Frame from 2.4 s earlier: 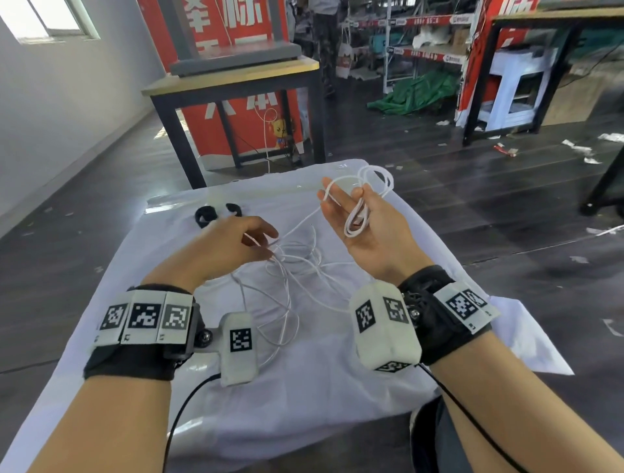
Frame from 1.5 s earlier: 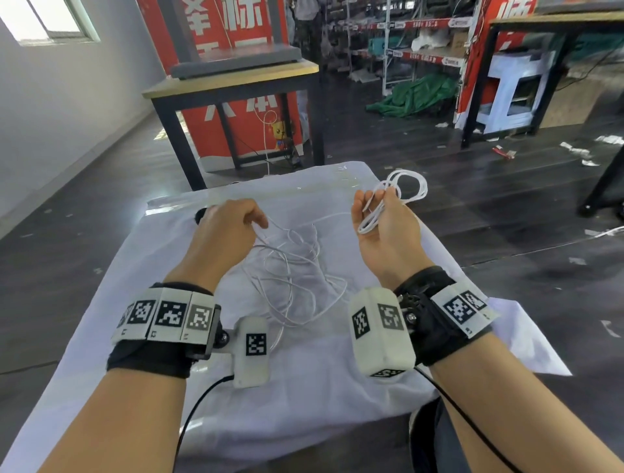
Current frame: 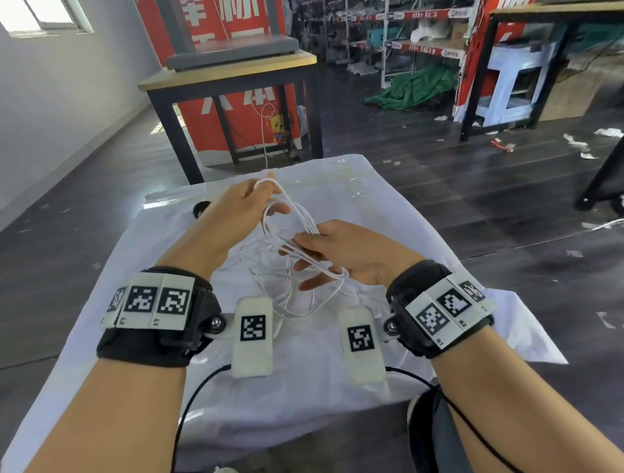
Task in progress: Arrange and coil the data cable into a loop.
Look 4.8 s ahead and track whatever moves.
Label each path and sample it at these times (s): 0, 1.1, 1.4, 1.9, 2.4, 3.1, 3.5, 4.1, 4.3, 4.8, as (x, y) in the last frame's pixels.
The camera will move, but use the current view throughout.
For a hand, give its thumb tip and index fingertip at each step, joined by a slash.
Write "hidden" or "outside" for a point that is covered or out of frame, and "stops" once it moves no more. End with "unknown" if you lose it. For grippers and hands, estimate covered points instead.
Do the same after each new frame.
white data cable: (293, 244) (292, 253) (299, 246) (297, 242) (297, 234) (324, 232) (325, 245) (323, 253) (317, 254) (297, 262)
left hand: (273, 179)/(286, 195) (272, 188)/(281, 183) (277, 181)/(292, 180) (262, 166)/(284, 172) (262, 167)/(286, 173) (323, 227)/(307, 225) (318, 235)/(307, 249) (302, 222)/(302, 225) (310, 240)/(310, 241) (309, 226)/(314, 226)
right hand: (294, 236)/(284, 257) (287, 241)/(270, 261) (284, 249)/(275, 268) (285, 240)/(281, 258) (290, 232)/(293, 253) (355, 184)/(348, 190) (374, 193)/(366, 195) (401, 196)/(397, 192) (400, 197)/(394, 193) (306, 225)/(309, 243)

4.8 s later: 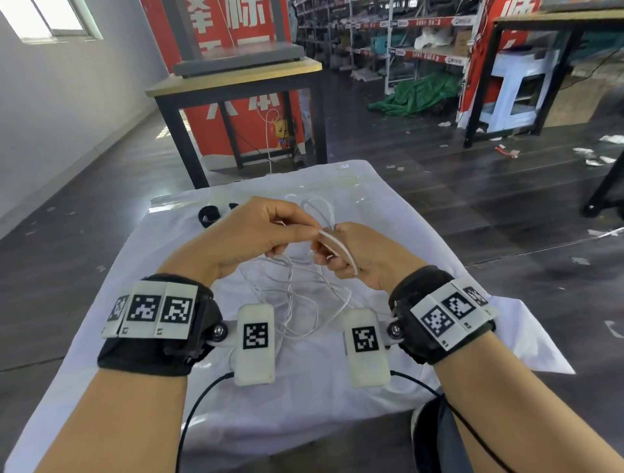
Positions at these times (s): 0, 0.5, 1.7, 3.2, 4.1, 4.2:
white data cable: (302, 268) (299, 264) (300, 259) (359, 225) (339, 243) (335, 251)
left hand: (315, 232)/(319, 232) (305, 222)/(294, 215) (289, 217)/(300, 214) (256, 224)/(261, 226) (299, 205)/(308, 212) (263, 189)/(275, 195)
right hand: (311, 230)/(315, 249) (293, 234)/(298, 269) (309, 224)/(294, 247) (434, 159)/(420, 168) (393, 158)/(385, 170) (413, 168)/(401, 179)

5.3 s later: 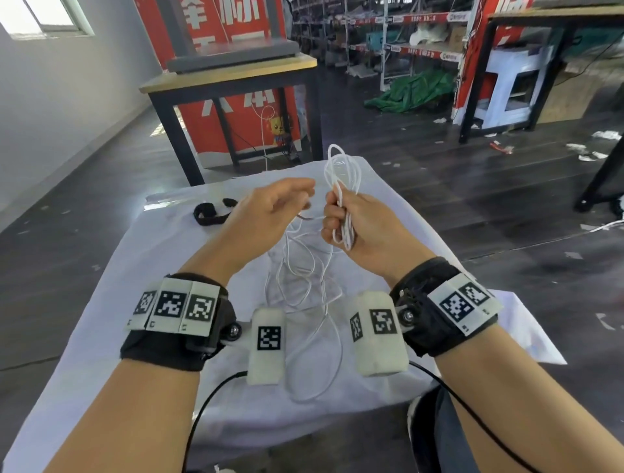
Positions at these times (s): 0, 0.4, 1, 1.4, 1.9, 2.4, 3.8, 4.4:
white data cable: (317, 249) (318, 246) (307, 257) (305, 259) (304, 257) (302, 260) (295, 254) (309, 245)
left hand: (305, 194)/(318, 183) (322, 190)/(324, 189) (291, 187)/(296, 180) (287, 203)/(284, 185) (284, 195)/(287, 204) (289, 195)/(289, 207) (269, 166)/(285, 191) (280, 178)/(298, 179)
right hand: (335, 186)/(329, 199) (322, 195)/(308, 215) (299, 227)/(292, 241) (297, 236)/(284, 256) (297, 232)/(287, 245) (311, 217)/(304, 222) (286, 247)/(300, 274) (322, 178)/(321, 200)

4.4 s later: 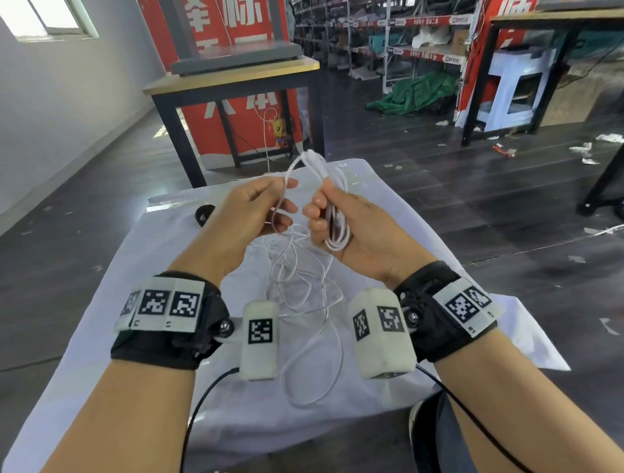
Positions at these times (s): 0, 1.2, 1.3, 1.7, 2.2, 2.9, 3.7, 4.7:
white data cable: (310, 249) (317, 265) (317, 264) (310, 261) (278, 233) (234, 240) (234, 261) (297, 241)
left hand: (281, 181)/(299, 182) (283, 223)/(296, 203) (287, 230)/(301, 209) (293, 253)/(300, 246) (210, 189)/(220, 197) (207, 221)/(211, 222) (164, 290)/(185, 269) (263, 248)/(276, 237)
right hand: (323, 181)/(322, 203) (376, 180)/(355, 188) (369, 182)/(348, 193) (321, 199)/(313, 224) (290, 187)/(287, 215) (323, 160)/(304, 184) (369, 183)/(350, 202) (344, 185)/(329, 198)

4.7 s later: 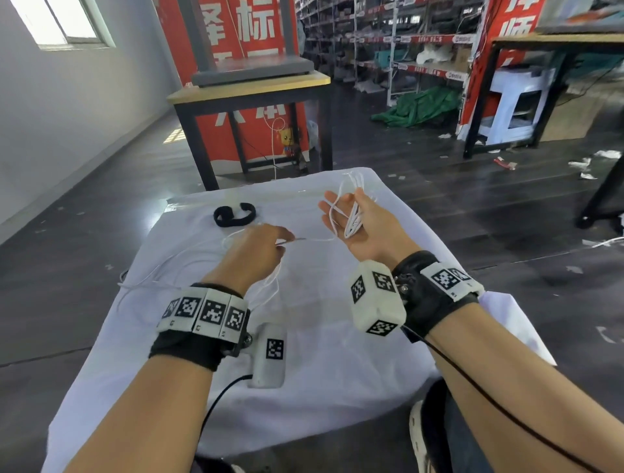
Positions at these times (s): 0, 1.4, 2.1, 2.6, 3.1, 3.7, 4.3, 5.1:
white data cable: (312, 239) (297, 234) (278, 243) (285, 245) (281, 245) (282, 247) (317, 234) (314, 231)
left hand: (281, 245)/(292, 235) (297, 205)/(306, 216) (272, 205)/(270, 197) (279, 204)/(280, 201) (276, 205)/(277, 206) (271, 205)/(278, 203) (295, 218)/(306, 222) (313, 241)/(323, 244)
right hand: (356, 189)/(343, 200) (298, 232)/(292, 255) (280, 249)/(280, 279) (283, 257)/(272, 271) (291, 274)/(277, 283) (280, 262)/(289, 282) (319, 210)/(317, 217) (318, 228)/(322, 251)

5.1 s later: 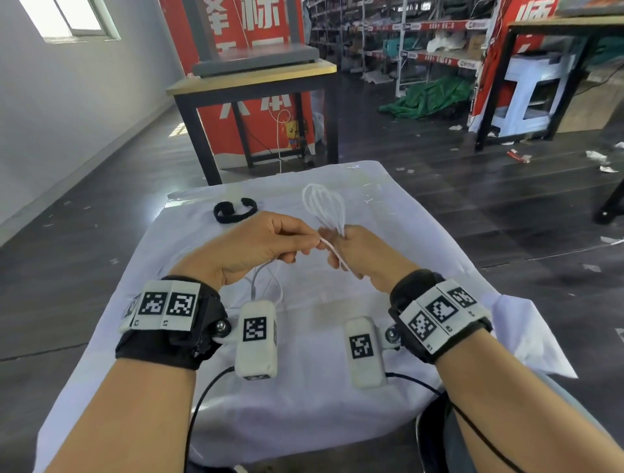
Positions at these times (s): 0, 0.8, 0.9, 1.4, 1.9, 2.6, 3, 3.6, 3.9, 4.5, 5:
white data cable: (317, 229) (302, 242) (306, 237) (316, 234) (301, 245) (297, 245) (308, 251) (319, 244) (306, 238) (318, 238) (318, 230)
left hand: (315, 241)/(326, 244) (308, 218)/(304, 207) (301, 212)/(300, 191) (287, 237)/(296, 242) (228, 215)/(240, 213) (208, 203)/(224, 200) (258, 188)/(275, 175) (296, 204)/(295, 217) (279, 186)/(292, 192) (287, 192)/(303, 182) (296, 196)/(303, 169)
right hand: (321, 226)/(325, 250) (306, 235)/(314, 258) (319, 217)/(324, 239) (382, 194)/(374, 208) (396, 208)/(393, 217) (360, 209)/(365, 222) (342, 219)/(341, 239) (337, 217)/(337, 238) (319, 229)/(324, 253) (320, 222)/(317, 241) (318, 218)/(307, 236)

